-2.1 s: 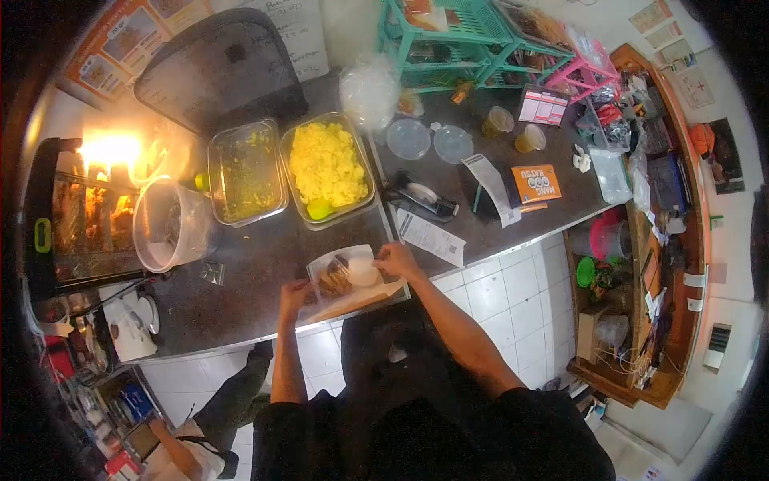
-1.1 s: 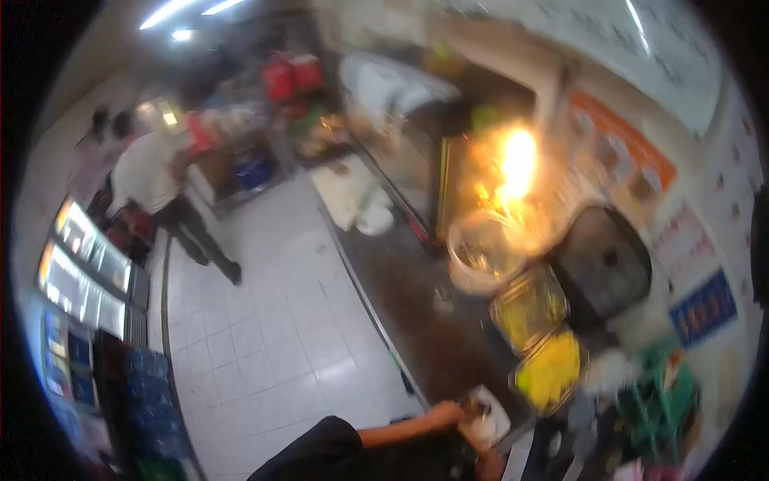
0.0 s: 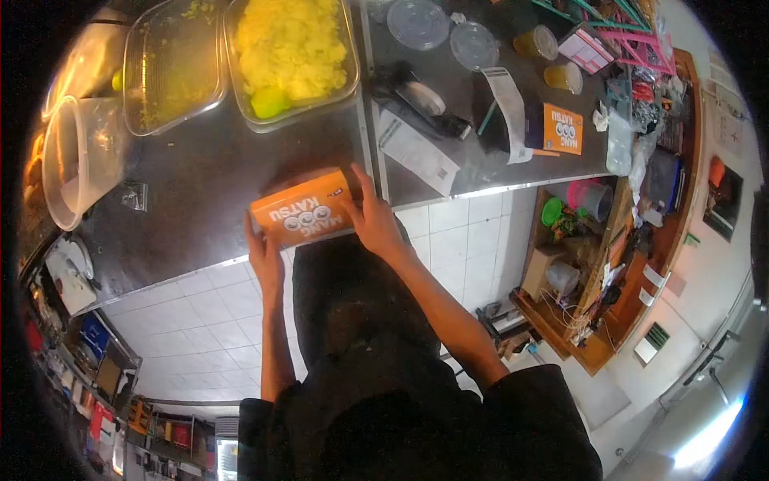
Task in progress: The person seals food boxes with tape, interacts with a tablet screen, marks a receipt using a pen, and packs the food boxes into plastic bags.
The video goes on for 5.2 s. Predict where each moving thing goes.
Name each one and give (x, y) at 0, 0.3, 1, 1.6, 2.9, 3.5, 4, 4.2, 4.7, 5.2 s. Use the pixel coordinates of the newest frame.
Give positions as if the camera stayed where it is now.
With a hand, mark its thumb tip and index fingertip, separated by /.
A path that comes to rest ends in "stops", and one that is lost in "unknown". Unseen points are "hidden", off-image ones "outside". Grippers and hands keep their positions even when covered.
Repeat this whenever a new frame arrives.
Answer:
orange Mang Katsu food box: (305, 209) (302, 208) (303, 210) (297, 204) (316, 188) (348, 193) (344, 190) (353, 183) (406, 202) (458, 177)
left hand: (270, 230)/(249, 213) (267, 240)/(248, 219) (273, 246)/(253, 222) (306, 229)/(275, 189) (320, 216)/(300, 165) (359, 217)/(325, 184) (358, 216)/(326, 179) (362, 211)/(334, 169) (422, 219)/(395, 195) (472, 193)/(460, 162)
right hand: (347, 204)/(359, 167) (352, 216)/(357, 187) (352, 213)/(355, 182) (339, 218)/(305, 188) (477, 140)/(472, 140) (365, 190)/(363, 186) (371, 192)/(385, 143) (501, 188)/(526, 166) (536, 165)/(530, 138) (534, 202)/(526, 193)

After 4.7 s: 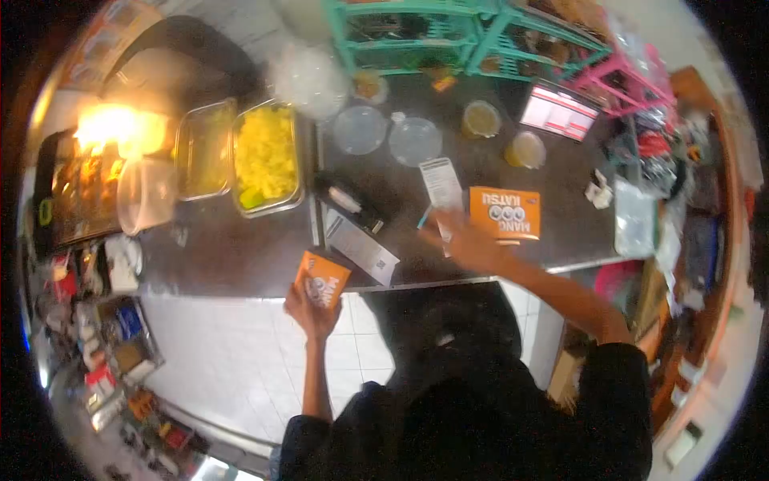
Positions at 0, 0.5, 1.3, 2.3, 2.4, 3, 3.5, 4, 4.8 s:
orange Mang Katsu food box: (320, 281) (372, 266) (351, 258) stops
large clear plastic bag: hidden hidden hidden (660, 231) (685, 234) (642, 227) (652, 235) (657, 246) (585, 243)
left hand: (336, 298)/(304, 273) (394, 283)/(367, 252) (402, 302)/(392, 288) (630, 234)/(632, 209) (631, 232)/(630, 210) (632, 263)/(631, 254) (634, 252)/(636, 236) (652, 237)/(654, 228) (575, 291)/(570, 290)
right hand: (446, 255)/(425, 227) (455, 294)/(444, 284) (624, 251)/(625, 245) (661, 249)/(658, 246) (693, 243)/(690, 239) (658, 238)/(661, 230) (691, 241)/(689, 238) (680, 239)/(679, 238) (619, 268)/(610, 262)

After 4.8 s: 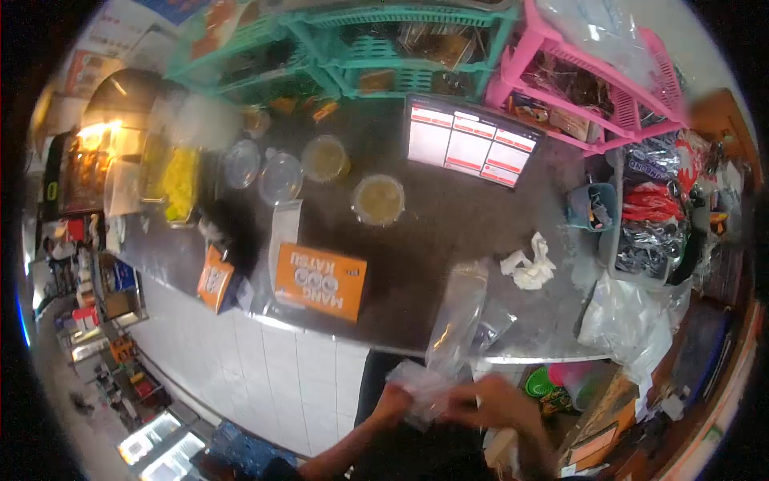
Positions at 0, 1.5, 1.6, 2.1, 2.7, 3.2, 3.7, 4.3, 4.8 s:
large clear plastic bag: (451, 343) (371, 380) (367, 385) (471, 369) (481, 341) (501, 352) (487, 365) (439, 338) (454, 348)
pack of clear plastic bags: (625, 322) (625, 322) (625, 322) (625, 322) (625, 322) (625, 322) (625, 322) (625, 320) (600, 322)
left hand: (427, 393)/(427, 388) (367, 371)/(364, 371) (367, 386)/(364, 383) (431, 390)/(427, 392) (487, 398)/(488, 387) (397, 375)/(384, 362) (374, 383)/(373, 372) (373, 379)/(379, 357) (440, 409)/(437, 393)
right hand: (455, 406)/(445, 392) (427, 236)/(428, 225) (413, 343)/(419, 339) (545, 425)/(559, 411) (542, 383)/(539, 369) (579, 384)/(591, 382) (602, 389)/(623, 380) (591, 357)/(622, 348) (595, 366)/(606, 360)

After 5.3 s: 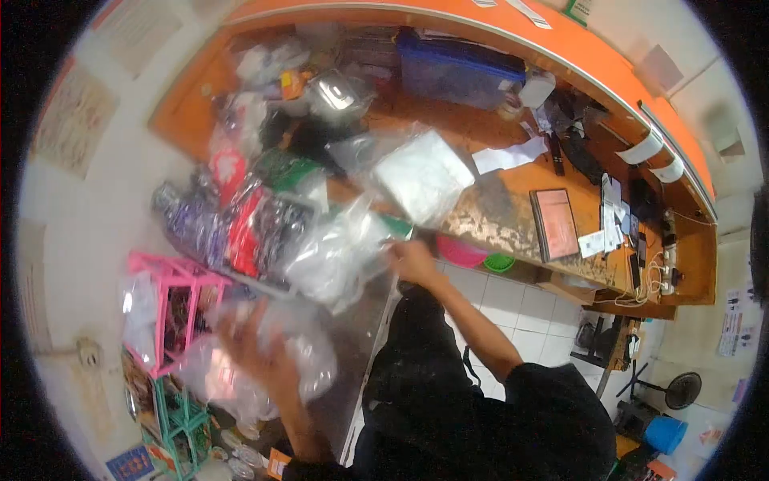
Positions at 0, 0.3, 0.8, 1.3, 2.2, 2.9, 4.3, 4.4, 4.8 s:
large clear plastic bag: (264, 355) (315, 246) (334, 246) stops
small clear plastic bag: hidden hidden hidden (411, 165) (401, 162) (393, 140) (392, 173) (378, 182) (299, 390)
whitish plastic bag: hidden hidden hidden hidden hidden hidden (296, 283) (278, 225) (251, 242)
left hand: (279, 327)/(258, 306) (394, 212)/(387, 188) (435, 207)/(408, 178) (434, 197)/(405, 171) (434, 193)/(411, 170) (410, 180)/(399, 164) (286, 285)/(271, 285) (271, 246)/(240, 261) (304, 407)/(292, 397)
right hand: (389, 257)/(386, 239) (439, 193)/(426, 183) (415, 188)/(410, 179) (415, 166)/(411, 159) (405, 150)/(398, 147) (416, 113)/(417, 115) (413, 162)/(414, 164) (411, 172)/(415, 177) (329, 375)/(318, 360)

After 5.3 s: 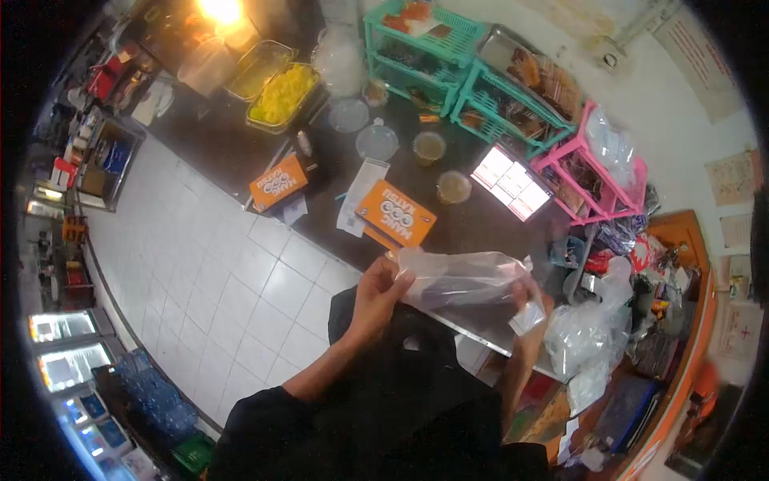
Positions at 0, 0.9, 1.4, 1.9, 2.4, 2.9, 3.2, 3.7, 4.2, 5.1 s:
small clear plastic bag: (463, 279) (386, 238) (381, 243) (388, 258) (369, 264) (417, 264) (435, 253) (493, 285) (497, 297) (474, 289)
whitish plastic bag: (615, 286) (615, 286) (615, 286) (615, 286) (615, 286) (615, 286) (615, 286) (615, 286) (617, 288) (621, 306)
left hand: (413, 278)/(403, 279) (383, 272)/(374, 267) (350, 280)/(357, 270) (324, 251)/(320, 235) (334, 270)/(339, 260) (348, 255)/(342, 245) (353, 233)/(350, 233) (426, 271)/(441, 265) (460, 293)/(484, 287) (445, 301)/(453, 295)
right hand: (521, 284)/(523, 274) (411, 304)/(416, 262) (418, 286)/(423, 267) (453, 284)/(464, 274) (440, 297)/(448, 284) (467, 296)/(485, 289) (466, 272)/(493, 271) (528, 287)/(563, 281) (587, 305)/(594, 301) (584, 299)/(590, 306)

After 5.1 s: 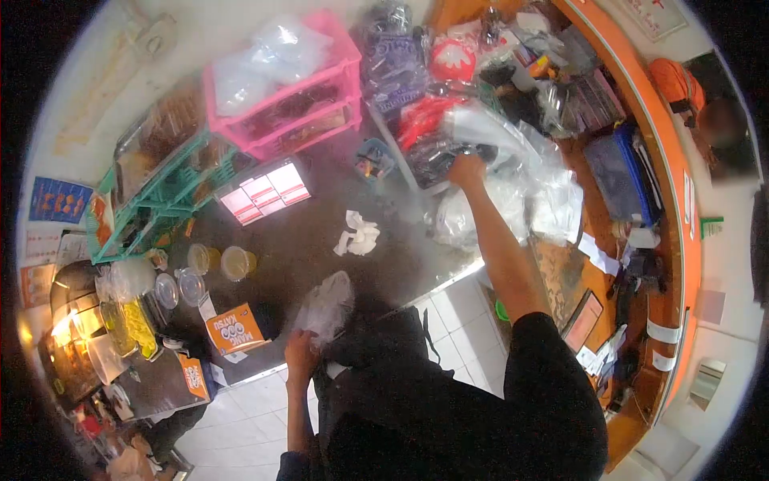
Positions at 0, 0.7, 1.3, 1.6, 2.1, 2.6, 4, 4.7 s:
orange Mang Katsu food box: (234, 329) (234, 329) (234, 329) (234, 329) (234, 329) (234, 329) (231, 328) (298, 327)
small clear plastic bag: (324, 309) (322, 312) (319, 308) (318, 308) (302, 307) (307, 317) (297, 315) (272, 333)
whitish plastic bag: (487, 130) (462, 135) (450, 147) (432, 147) (441, 156) (440, 143) (333, 214) (333, 214)
left hand: (314, 347)/(314, 336) (311, 342)/(310, 342) (318, 344)/(313, 327) (317, 342)/(311, 330) (298, 334)/(284, 311) (297, 324)/(284, 314) (293, 344)/(291, 332) (237, 341)/(241, 330)
right hand: (442, 172)/(459, 165) (478, 131)/(482, 130) (446, 159)/(448, 150) (467, 108)/(467, 102) (440, 181)/(438, 167) (463, 103)/(462, 97) (239, 348)/(207, 330) (300, 346)/(279, 329)

